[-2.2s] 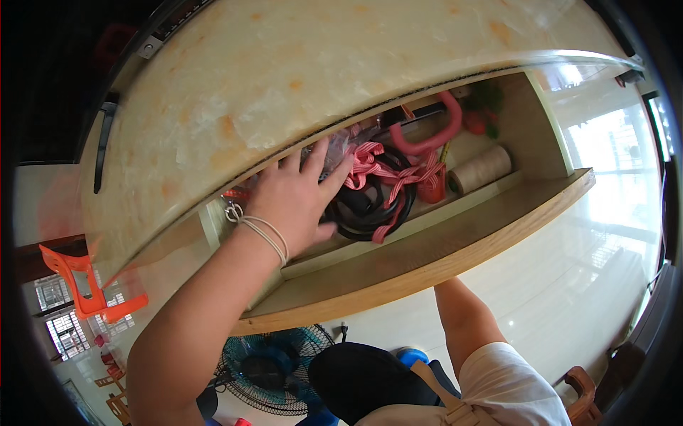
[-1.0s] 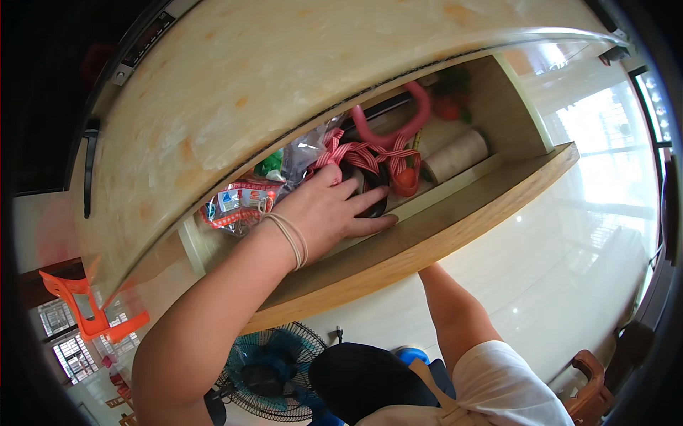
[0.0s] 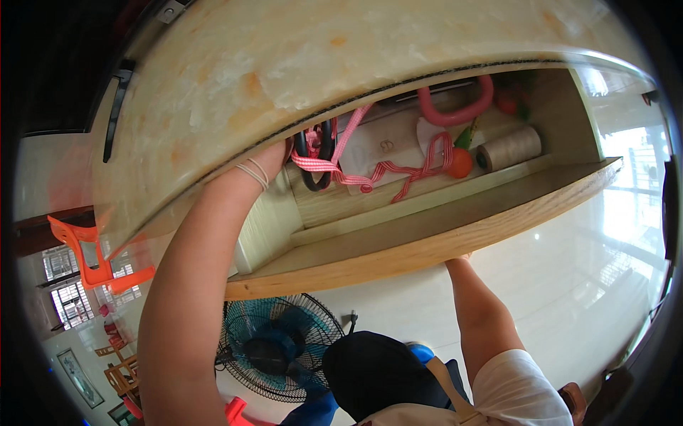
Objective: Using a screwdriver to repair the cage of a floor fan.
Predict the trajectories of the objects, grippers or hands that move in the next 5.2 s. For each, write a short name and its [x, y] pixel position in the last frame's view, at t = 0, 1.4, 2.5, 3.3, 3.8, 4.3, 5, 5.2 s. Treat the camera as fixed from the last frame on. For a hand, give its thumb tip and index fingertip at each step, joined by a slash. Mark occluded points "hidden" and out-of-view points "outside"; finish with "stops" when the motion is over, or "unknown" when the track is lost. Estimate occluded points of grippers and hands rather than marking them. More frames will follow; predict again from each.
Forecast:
wooden drawer with cable, ribbon and thread: [427, 224] [427, 224] [427, 224] [474, 174] [424, 107] stops
wooden drawer with medicine boxes: hidden hidden hidden [599, 92] [599, 92] [594, 91] [588, 97] [597, 110]
coiled black cable with red checked ribbon: [317, 154] [379, 156] [377, 134] [393, 158] hidden hidden hidden hidden
left hand: [288, 111]/[289, 110] [329, 214]/[346, 168] [313, 157]/[319, 123] [320, 241]/[343, 99] [294, 139]/[304, 47] [274, 112]/[303, 49] [280, 119]/[309, 50] [277, 125]/[303, 53]
right hand: [437, 228]/[449, 212] [439, 224]/[446, 214] [443, 223]/[456, 208] [439, 218]/[453, 199] [438, 217]/[452, 200] [553, 92]/[527, 94] [561, 117]/[531, 102] [567, 150]/[546, 127]

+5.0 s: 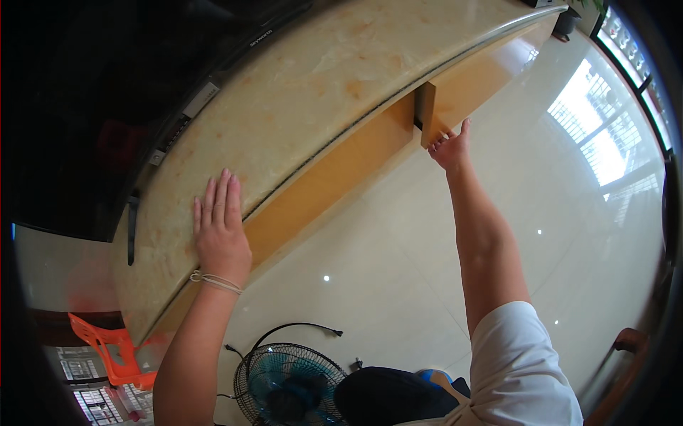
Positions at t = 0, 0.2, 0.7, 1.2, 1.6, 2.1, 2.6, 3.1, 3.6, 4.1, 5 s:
wooden drawer with medicine boxes: [475, 85] [488, 90] [508, 117] [504, 118] [504, 118] [504, 118] [511, 122] [532, 153] [448, 270] [264, 362] [264, 362]
black floor fan with blue blades: [288, 394] [288, 394] [288, 394] [288, 394] [288, 394] [288, 394] [288, 394] [288, 394] [288, 394] [288, 394] [319, 378]
left hand: [235, 223]/[231, 178] [234, 227]/[228, 181] [244, 243]/[228, 183] [243, 265]/[226, 187] unknown
right hand: [467, 119]/[439, 122] [484, 142]/[460, 135] [487, 194]/[481, 197] [453, 263]/[477, 228] unknown

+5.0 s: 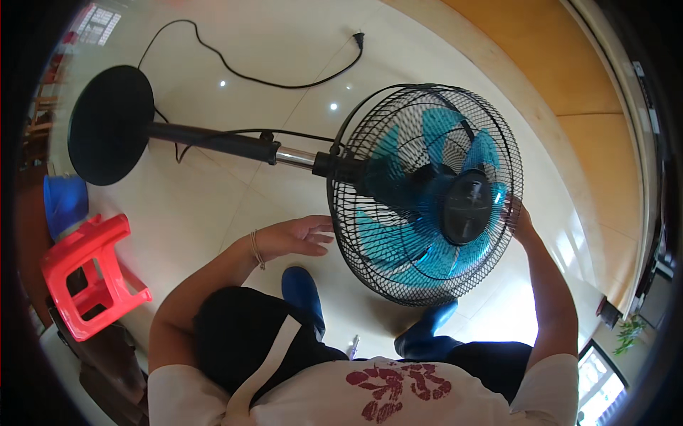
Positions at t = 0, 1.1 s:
black floor fan with blue blades: [425, 195] [392, 209]
black fan cage rim band: [347, 122] [363, 138]
left hand: [325, 250]/[342, 223] [341, 246]/[347, 236]
right hand: [503, 205]/[502, 197] [528, 177]/[518, 181]

